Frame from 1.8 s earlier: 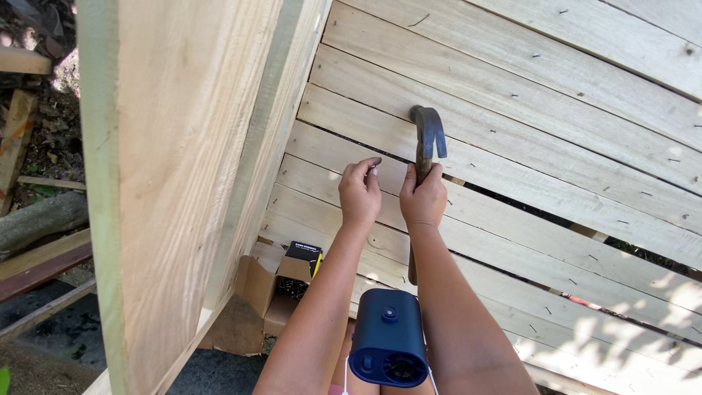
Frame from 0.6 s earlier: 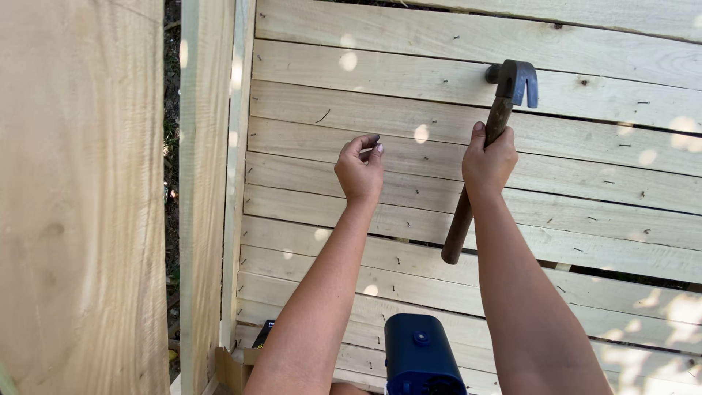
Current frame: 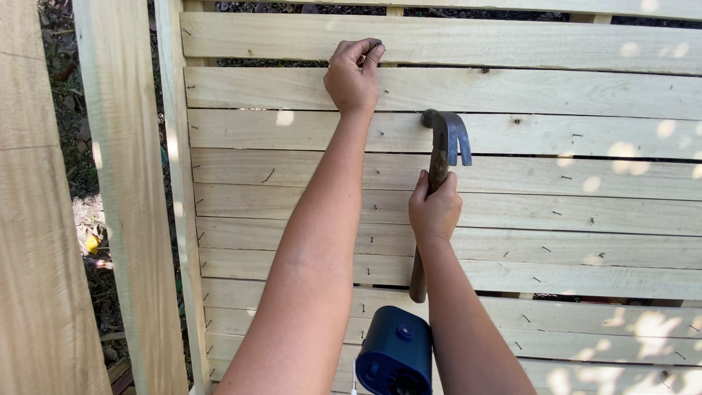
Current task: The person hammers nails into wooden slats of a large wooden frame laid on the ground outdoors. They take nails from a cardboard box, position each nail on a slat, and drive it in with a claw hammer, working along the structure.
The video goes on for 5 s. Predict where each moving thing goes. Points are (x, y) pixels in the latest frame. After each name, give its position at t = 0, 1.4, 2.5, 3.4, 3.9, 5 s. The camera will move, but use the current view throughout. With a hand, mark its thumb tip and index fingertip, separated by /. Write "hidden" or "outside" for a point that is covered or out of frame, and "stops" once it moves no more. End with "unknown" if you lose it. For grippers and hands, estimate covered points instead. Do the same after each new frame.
claw hammer: (435, 187) (429, 190) (431, 191) (431, 191) (435, 195) (447, 124)
small dark nail: (376, 43) (384, 35) (388, 35) (391, 35) stops
left hand: (381, 44)/(376, 44) (378, 42)/(377, 47) (385, 41)/(380, 46) (386, 43)/(381, 48) (390, 45)/(385, 53) (397, 48)/(391, 58)
right hand: (424, 171)/(435, 184) (418, 180)/(426, 191) (420, 182)/(430, 190) (420, 182)/(429, 189) (420, 182)/(431, 186) (428, 101)/(442, 115)

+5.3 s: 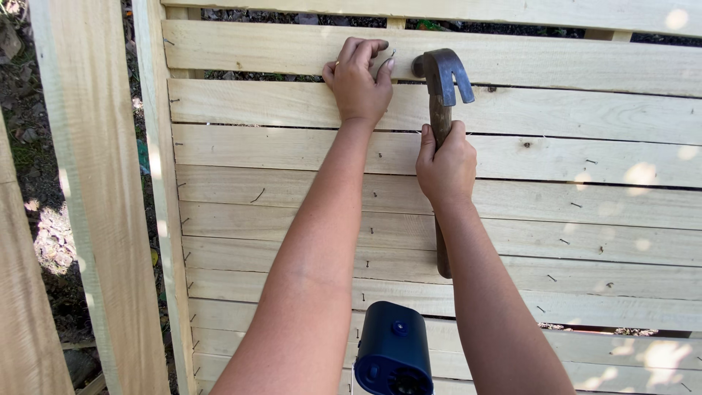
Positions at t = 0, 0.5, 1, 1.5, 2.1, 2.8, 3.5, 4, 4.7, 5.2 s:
claw hammer: (442, 148) (445, 140) (454, 109) (448, 126) (438, 206) (438, 171) (438, 211) (376, 286) (348, 354) (356, 370)
left hand: (390, 65)/(385, 54) (366, 89)/(367, 57) (371, 87)/(372, 56) (373, 89)/(374, 57) (373, 90)/(373, 59) (343, 150)/(337, 117) (362, 236)/(338, 209) (359, 220)/(348, 193) (301, 331)/(298, 331) (279, 321)/(282, 318)
right hand: (425, 127)/(440, 139) (426, 114)/(440, 129) (432, 91)/(447, 105) (429, 108)/(442, 122) (426, 189)/(433, 200) (427, 148)/(439, 161) (426, 197)/(430, 204) (358, 282)/(366, 277) (330, 347)/(337, 341) (338, 366)/(345, 359)

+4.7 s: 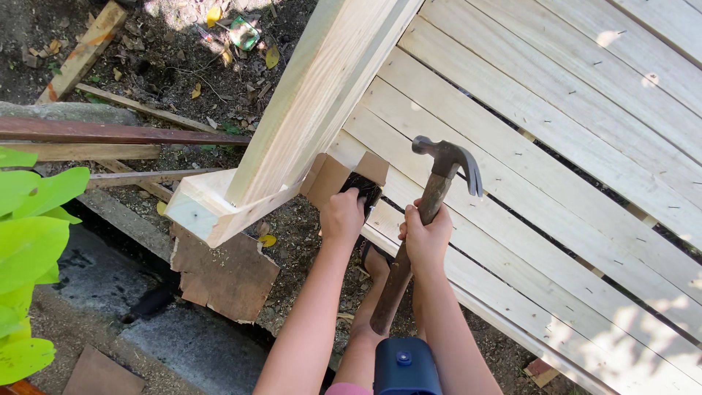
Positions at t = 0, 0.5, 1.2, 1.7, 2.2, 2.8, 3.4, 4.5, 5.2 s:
claw hammer: (422, 219) (417, 241) (462, 236) (485, 225) (505, 241) (586, 273) (617, 257) (665, 173) (641, 172)
cardboard box of nails: (349, 189) (349, 189) (349, 189) (329, 189) (419, 185) (604, 167) (605, 159) stops
small dark nail: hidden hidden (394, 195) hidden hidden hidden (576, 231) (644, 81) (645, 80)
left hand: (362, 199)/(356, 200) (334, 190)/(334, 190) (394, 200)/(391, 200) (365, 195)/(321, 177) (399, 198)/(396, 201) (521, 186)/(526, 164) (582, 235)/(584, 230) (640, 87)/(637, 83) (645, 84)/(635, 85)
right hand: (410, 206)/(417, 205) (404, 229)/(410, 228) (445, 217)/(455, 219) (463, 207)/(484, 202) (488, 217)/(508, 216) (573, 245)/(590, 245) (608, 229)/(620, 230) (672, 150)/(662, 162) (643, 153)/(644, 167)

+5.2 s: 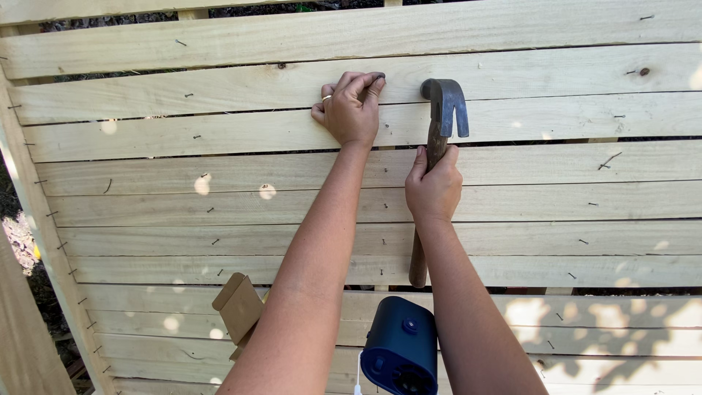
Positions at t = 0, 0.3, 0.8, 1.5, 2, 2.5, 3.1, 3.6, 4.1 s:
claw hammer: (433, 165) (435, 168) (440, 169) (442, 168) (441, 167) (439, 167) (449, 168) (450, 154) (445, 161)
small dark nail: (382, 75) (386, 79) (387, 76) (389, 79) (392, 78) (391, 80) (396, 79) (401, 77) (406, 83)
left hand: (383, 79)/(379, 83) (387, 84)/(382, 87) (391, 80)/(386, 84) (391, 80)/(386, 85) (394, 81)/(389, 85) (395, 80)/(390, 87) (400, 81)/(394, 90) (404, 82)/(401, 86) (376, 126)/(370, 93)
right hand: (422, 148)/(435, 157) (423, 149)/(437, 158) (428, 149)/(440, 158) (430, 151)/(442, 161) (429, 151)/(441, 162) (427, 150)/(440, 159) (431, 147)/(442, 157) (431, 137)/(447, 149) (429, 142)/(444, 152)

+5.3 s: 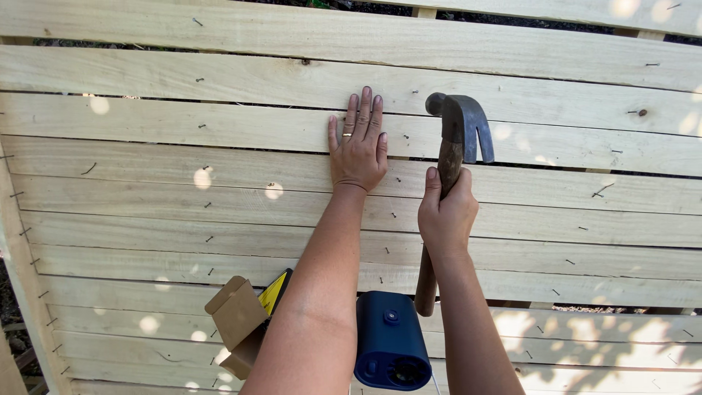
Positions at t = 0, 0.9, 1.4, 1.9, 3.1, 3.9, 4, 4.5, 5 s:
claw hammer: (446, 187) (440, 205) (462, 156) (402, 216) (395, 267) (432, 220) (438, 199) (451, 162) (449, 146)
small dark nail: hidden hidden hidden hidden (329, 261) (381, 234) (377, 217) (362, 133) (361, 80)
left hand: (382, 135)/(378, 98) (386, 123)/(373, 84) (379, 222)/(378, 193) (304, 254)/(303, 250) (338, 255)/(339, 259) (376, 233)/(381, 245) (374, 219)/(378, 230) (365, 135)/(364, 137) (365, 84)/(363, 86)
right hand: (433, 169)/(441, 182) (429, 184)/(441, 194) (454, 135)/(466, 145) (389, 200)/(395, 210) (370, 265)/(383, 260) (416, 204)/(422, 210) (422, 179)/(428, 190) (439, 146)/(451, 155) (436, 131)/(451, 140)

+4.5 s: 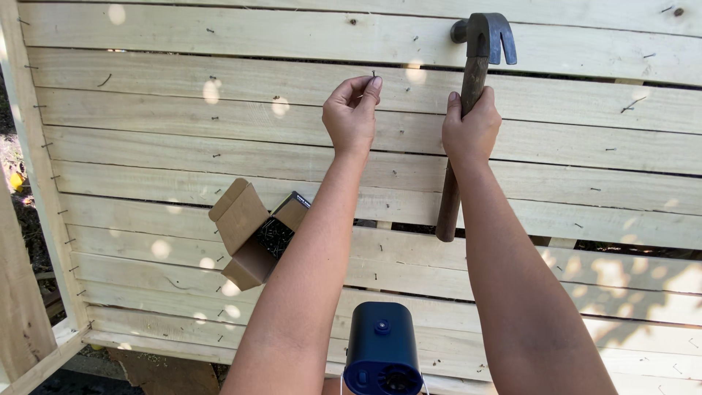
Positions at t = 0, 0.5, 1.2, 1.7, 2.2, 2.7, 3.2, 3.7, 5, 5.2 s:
claw hammer: (467, 112) (465, 93) (455, 113) (452, 117) (454, 117) (455, 116) (457, 116) (480, 71) (471, 78) (473, 65)
small dark nail: (374, 76) (375, 19) outside outside outside outside outside outside outside outside
left hand: (378, 77)/(377, 81) (378, 25)/(377, 28) outside outside outside outside outside outside (394, 39)/outside (397, 39)/outside
right hand: (455, 94)/(467, 104) (453, 77)/(468, 87) (443, 96)/(456, 108) (440, 102)/(453, 111) (441, 103)/(452, 113) (442, 101)/(454, 113) (445, 100)/(457, 111) (467, 51)/(476, 66) (459, 52)/(473, 66) (460, 47)/(470, 57)

